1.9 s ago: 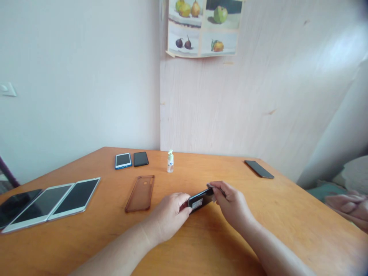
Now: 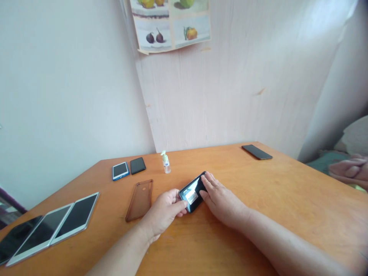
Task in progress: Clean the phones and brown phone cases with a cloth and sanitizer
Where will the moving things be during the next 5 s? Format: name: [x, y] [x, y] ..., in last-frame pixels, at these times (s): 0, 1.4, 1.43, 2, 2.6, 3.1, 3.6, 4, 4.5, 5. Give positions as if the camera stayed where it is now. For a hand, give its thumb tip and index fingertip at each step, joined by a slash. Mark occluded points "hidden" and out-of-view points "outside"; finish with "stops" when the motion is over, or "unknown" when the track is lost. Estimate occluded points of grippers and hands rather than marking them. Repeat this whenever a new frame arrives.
small gray cloth: hidden hidden hidden hidden hidden hidden [210, 181] [211, 182] [205, 188] [202, 190]
right hand: [200, 195]/[199, 179] [197, 194]/[199, 177] [198, 192]/[202, 176] [196, 198]/[201, 180] [195, 203]/[195, 185] [204, 189]/[197, 174] [212, 185]/[206, 176] [214, 183]/[211, 183] [206, 191]/[203, 192] [205, 191]/[200, 192]

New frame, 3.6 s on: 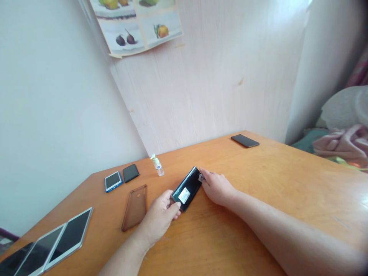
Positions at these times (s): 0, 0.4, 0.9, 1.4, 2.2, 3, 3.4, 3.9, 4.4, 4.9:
black phone with white sticker: [187, 189] [188, 189] [187, 189] [187, 190] [188, 188] [196, 197] [197, 200] [196, 201] [191, 206] [190, 213]
small gray cloth: [202, 177] [203, 178] [198, 185] [195, 187] hidden [208, 176] [204, 177] [201, 178] [197, 181] [186, 200]
left hand: [183, 203]/[183, 202] [182, 203]/[182, 202] [183, 202]/[182, 202] [184, 203]/[184, 201] [182, 204]/[183, 202] [178, 216]/[184, 209] [183, 222]/[187, 203] [185, 224]/[186, 201] [194, 223]/[187, 203] [185, 201]/[188, 212]
right hand: [204, 181]/[198, 172] [206, 178]/[203, 178] [198, 188]/[196, 189] [198, 188]/[193, 190] [193, 200]/[182, 184] [208, 172]/[207, 172] [204, 174]/[203, 174] [202, 174]/[201, 174] [197, 174]/[199, 172] [183, 198]/[187, 206]

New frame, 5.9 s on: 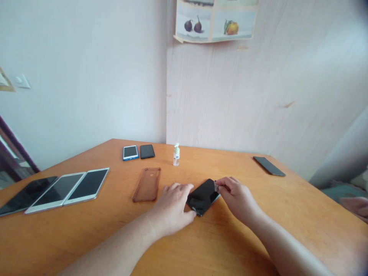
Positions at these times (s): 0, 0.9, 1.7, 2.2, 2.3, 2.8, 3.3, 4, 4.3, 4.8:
small gray cloth: [217, 187] [213, 188] hidden hidden hidden [211, 183] [213, 184] [196, 203] hidden hidden
left hand: [194, 213]/[196, 191] [199, 215]/[196, 192] [199, 216]/[194, 181] [201, 217]/[193, 177] [202, 218]/[193, 178] [203, 219]/[194, 176] [202, 219]/[193, 176] [201, 215]/[194, 180] stops
right hand: [222, 187]/[216, 188] [211, 205]/[207, 194] [207, 199]/[202, 190] [210, 192]/[208, 182] [213, 192]/[210, 181] [207, 198]/[202, 188] [210, 199]/[206, 188] [206, 221]/[194, 203] [218, 201]/[214, 190] [220, 199]/[216, 191]

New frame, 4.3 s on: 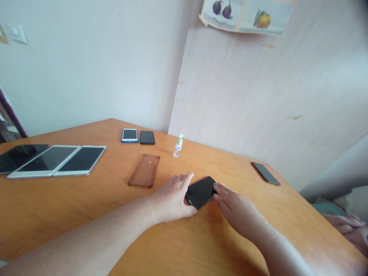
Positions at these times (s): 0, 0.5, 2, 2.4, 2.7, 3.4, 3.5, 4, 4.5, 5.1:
small gray cloth: hidden hidden hidden hidden hidden hidden hidden hidden [219, 189] [202, 189]
left hand: [196, 211]/[194, 175] [195, 210]/[194, 175] [194, 209]/[195, 177] [195, 209]/[194, 171] [196, 208]/[194, 166] [195, 210]/[192, 169] [195, 210]/[192, 170] [195, 209]/[194, 172] stops
right hand: [215, 198]/[212, 187] [217, 197]/[213, 188] [212, 191]/[208, 184] [204, 191]/[198, 184] [195, 199]/[185, 188] [210, 192]/[206, 183] [212, 194]/[208, 184] [218, 198]/[212, 190] [216, 202]/[208, 195] [206, 206]/[194, 199]

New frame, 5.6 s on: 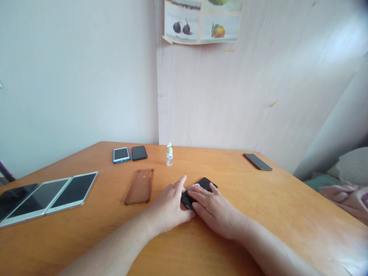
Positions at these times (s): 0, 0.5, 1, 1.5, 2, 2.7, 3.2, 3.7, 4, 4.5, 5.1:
black phone with white sticker: [199, 192] [197, 193] [199, 193] [197, 192] [195, 190] [195, 181] [197, 168] stops
small gray cloth: [195, 187] [205, 180] [211, 191] [201, 201] [208, 211] stops
translucent brown phone case: [140, 186] [140, 186] [140, 186] [140, 186] [140, 186] [140, 186] [140, 186] [140, 186] [145, 177] [187, 194] [184, 198]
left hand: [190, 212]/[186, 177] [194, 216]/[186, 176] [193, 213]/[187, 178] [190, 210]/[186, 178] [191, 209]/[185, 183] [190, 192]/[189, 186] [198, 178]/[192, 174] [184, 178]/[180, 167] [158, 183]/[143, 171] [184, 199]/[178, 178] [166, 181]/[165, 184]
right hand: [198, 203]/[188, 193] [201, 197]/[197, 186] [209, 201]/[210, 205] [204, 205]/[209, 216] [216, 181]/[219, 192] [217, 178]/[215, 185] [217, 176]/[214, 183] [216, 177]/[216, 186] [216, 178]/[216, 187] [215, 179]/[216, 189] [210, 188]/[215, 197]

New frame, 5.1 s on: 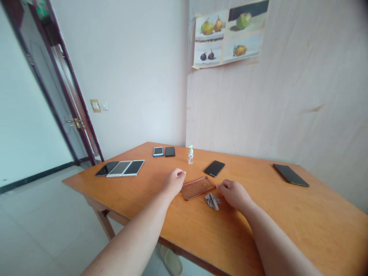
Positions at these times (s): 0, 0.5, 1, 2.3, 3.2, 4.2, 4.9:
small gray cloth: [212, 201] [212, 201] [210, 200] [207, 184] [211, 184] [205, 189] [190, 194]
translucent brown phone case: [198, 188] [198, 188] [198, 188] [202, 197] [204, 197] [203, 197] [206, 195]
left hand: [185, 173]/[184, 175] [187, 172]/[186, 177] [191, 175]/[188, 179] [194, 193]/[200, 186] [193, 195]/[197, 189] [192, 190]/[198, 189] [194, 188]/[200, 190]
right hand: [220, 185]/[223, 194] [216, 191]/[218, 195] [212, 199]/[213, 201] [207, 189]/[205, 189] [215, 187]/[212, 187] [210, 189]/[207, 186] [197, 195]/[192, 196]

